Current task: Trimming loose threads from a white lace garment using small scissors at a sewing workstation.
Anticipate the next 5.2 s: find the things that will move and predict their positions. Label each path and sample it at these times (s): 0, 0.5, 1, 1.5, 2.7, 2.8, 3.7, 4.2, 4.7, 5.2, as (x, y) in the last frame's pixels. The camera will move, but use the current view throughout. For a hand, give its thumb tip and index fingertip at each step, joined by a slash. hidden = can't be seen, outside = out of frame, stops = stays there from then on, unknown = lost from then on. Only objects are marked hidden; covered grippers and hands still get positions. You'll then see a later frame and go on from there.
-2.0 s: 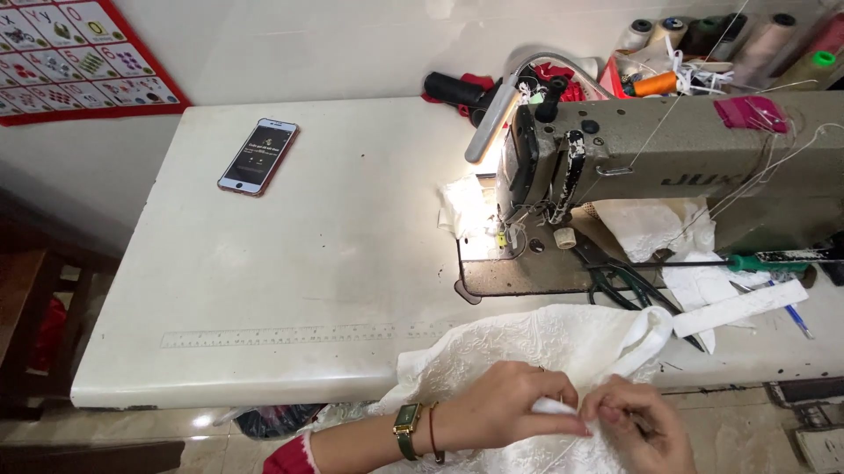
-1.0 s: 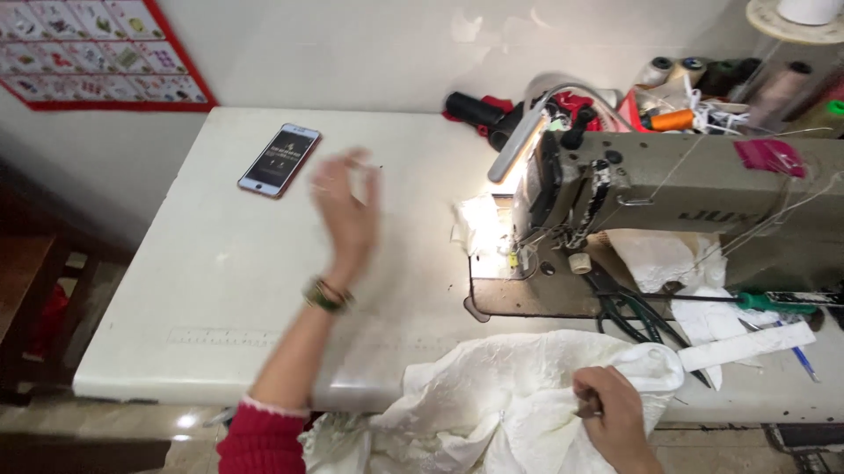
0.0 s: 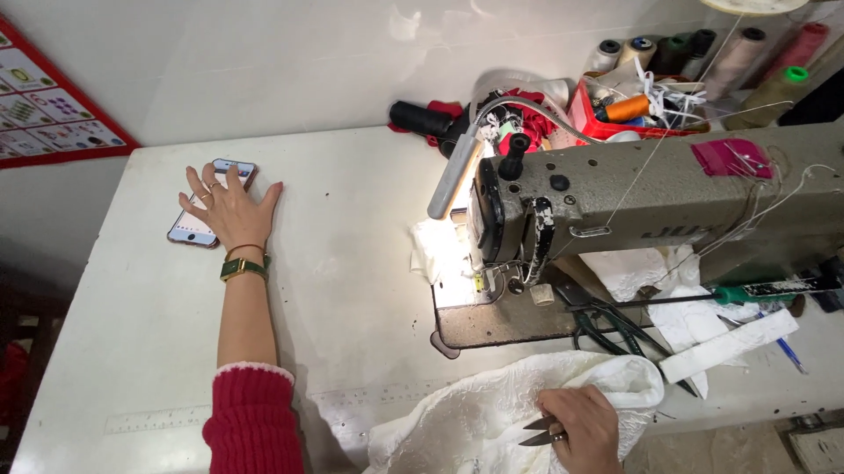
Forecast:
white lace garment: (501, 419) (503, 419) (502, 420) (496, 420) (496, 416) (498, 417) (499, 419) (497, 420) (491, 436) (491, 435)
left hand: (280, 186)/(232, 171) (275, 197)/(218, 180) (281, 190)/(243, 180) (281, 188)/(241, 176) (271, 209)/(213, 193) (270, 211)/(206, 199) (262, 238)/(212, 222) (261, 231)/(199, 212) (285, 243)/(234, 214) (254, 242)/(215, 225)
right hand: (568, 426)/(544, 409) (570, 424)/(544, 408) (569, 431)/(544, 413) (567, 422)/(542, 407) (558, 404)/(541, 403) (562, 405)/(542, 401) stops

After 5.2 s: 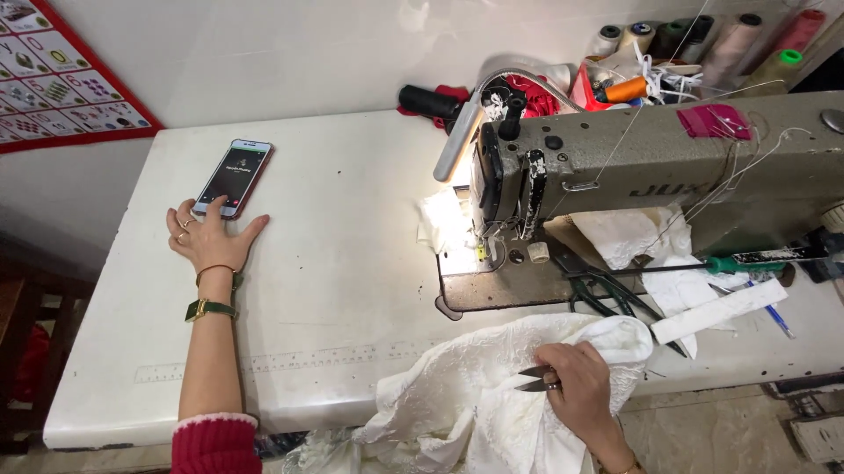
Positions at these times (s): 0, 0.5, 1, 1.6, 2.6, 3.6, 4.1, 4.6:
white lace garment: (491, 398) (491, 398) (532, 421) (521, 436) (500, 430) (543, 416) (686, 441) (554, 414)
small metal thread snips: (539, 378) (540, 379) (580, 359) (578, 329) (563, 385) (608, 425) outside (622, 413)
left hand: (268, 219)/(231, 203) (268, 222)/(213, 197) (531, 412)/(513, 364) (538, 356)/(544, 362) (536, 353)/(524, 362) (546, 442)/(535, 431) unknown
right hand: (563, 370)/(538, 360) (563, 368)/(538, 358) (559, 338)/(554, 339) (562, 321)/(560, 317) (560, 388)/(568, 388) (583, 421)/(584, 410) outside (601, 397)/(594, 382)

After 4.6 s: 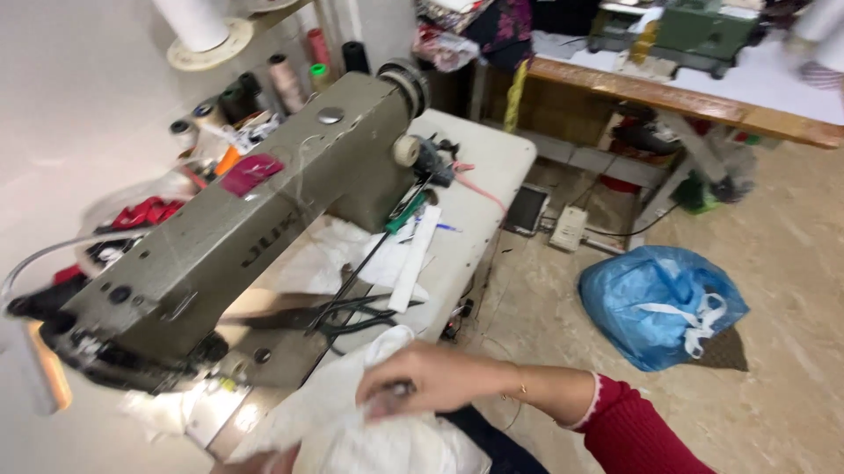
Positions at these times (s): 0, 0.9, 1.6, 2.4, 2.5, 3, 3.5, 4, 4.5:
white lace garment: (376, 435) (350, 472) stops
small metal thread snips: (396, 391) (314, 364) (307, 364) (314, 390) (314, 389) (310, 386) (311, 381) (318, 375) (324, 373)
left hand: (297, 430)/(275, 435) (306, 393)/(298, 379) (305, 387)/(303, 378) (302, 386)/(300, 379) (302, 387)/(299, 380) (299, 386)/(296, 378) (302, 388)/(299, 381) (307, 385)/(305, 380) (306, 383)/(305, 377)
right hand: (370, 400)/(364, 389) (308, 376)/(290, 362) (298, 382)/(293, 374) (314, 401)/(291, 384) (313, 400)/(289, 383) (311, 398)/(289, 380) (314, 390)/(293, 379) (318, 386)/(297, 378) (299, 394)/(286, 373)

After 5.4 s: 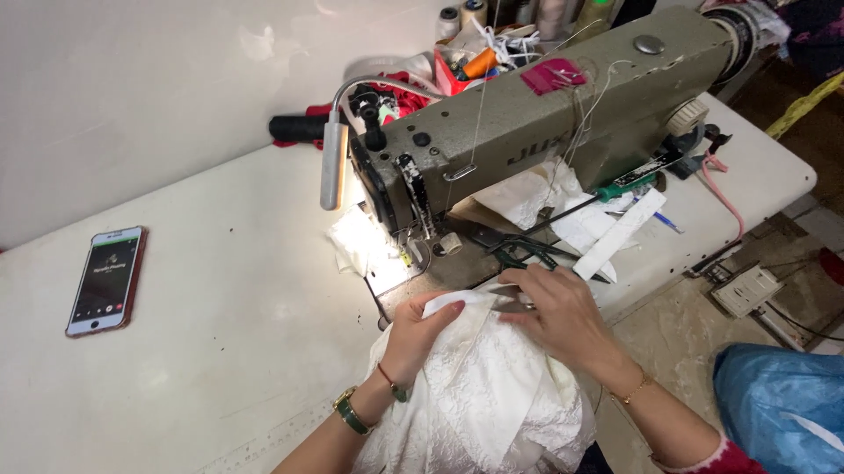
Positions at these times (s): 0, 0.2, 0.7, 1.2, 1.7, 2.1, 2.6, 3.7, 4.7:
small metal thread snips: (512, 299) (505, 300) (508, 282) (492, 286) (509, 310) (532, 314) (496, 324) (512, 314) (523, 304)
left hand: (468, 303)/(466, 293) (467, 303)/(465, 292) (469, 312)/(465, 300) (470, 308)/(470, 295) (470, 307)/(472, 302) (472, 315)/(453, 345) (471, 320)/(454, 348) (474, 328)/(459, 343) (489, 329)/(475, 318)
right hand: (489, 320)/(498, 281) (487, 310)/(496, 288) (488, 306)/(492, 268) (509, 289)/(478, 273) (503, 302)/(493, 303) (533, 319)/(503, 307) (502, 334)/(482, 305) (519, 309)/(494, 299) (497, 306)/(494, 299)

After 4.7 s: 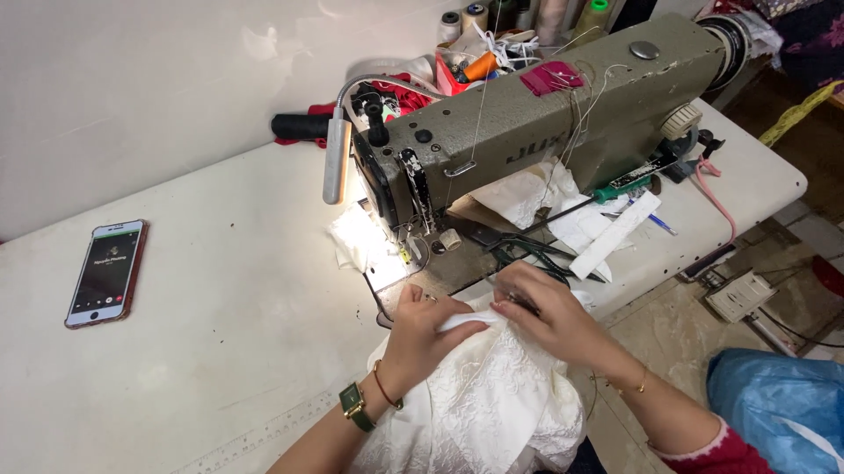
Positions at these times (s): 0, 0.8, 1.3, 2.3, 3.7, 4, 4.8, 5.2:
small metal thread snips: (520, 302) (599, 307) (534, 294) (528, 289) (531, 282) (572, 288) (515, 302) (540, 298)
left hand: (486, 325)/(472, 314) (514, 309)/(516, 303) (501, 307)/(494, 300) stops
right hand: (495, 302)/(492, 296) (574, 323)/(576, 319) (527, 298)/(498, 279) (504, 287)/(503, 292) (516, 274)/(510, 277) (536, 292)/(542, 267) (515, 315)/(514, 284) (518, 313)/(523, 273)

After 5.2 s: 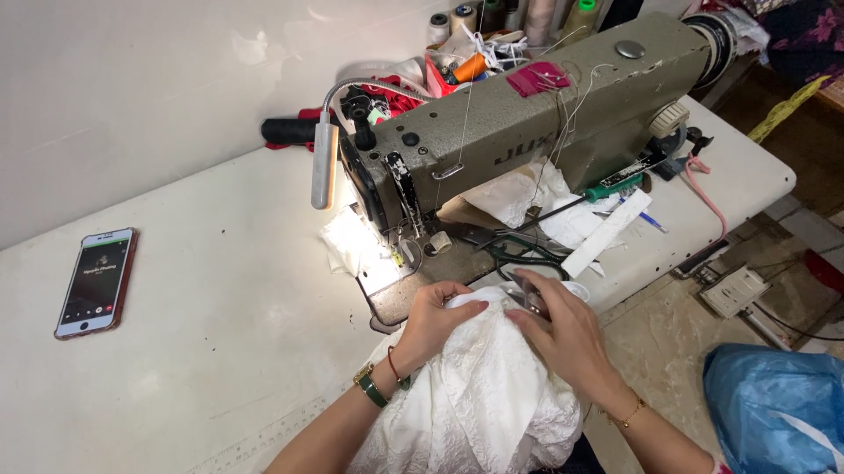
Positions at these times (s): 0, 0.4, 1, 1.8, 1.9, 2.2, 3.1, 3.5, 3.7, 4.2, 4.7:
white lace garment: (480, 390) (480, 390) (480, 389) (484, 395) (483, 394) (488, 386) (505, 398) (492, 429) (482, 419) (466, 413) (466, 421)
small metal thread snips: (530, 299) (501, 296) (504, 308) (503, 317) (502, 314) (526, 270) (626, 357) (615, 395) (575, 386) (568, 398) (554, 426)
left hand: (489, 306)/(481, 301) (492, 306)/(485, 300) (497, 313)/(499, 308) (495, 307)/(500, 313) (497, 305)/(501, 315) (496, 315)/(501, 324) (560, 402)/(564, 375) (498, 355)/(501, 351) (497, 371)/(492, 382) (501, 350)/(519, 346) (498, 340)/(521, 346)
right hand: (509, 315)/(513, 274) (503, 303)/(499, 296) (503, 306)/(485, 303) (512, 304)/(496, 307) (513, 302)/(490, 298) (533, 280)/(512, 262) (607, 343)/(601, 337) (578, 365)/(570, 358) (549, 347)/(549, 344) (541, 356)/(548, 356) (530, 372)/(542, 385)

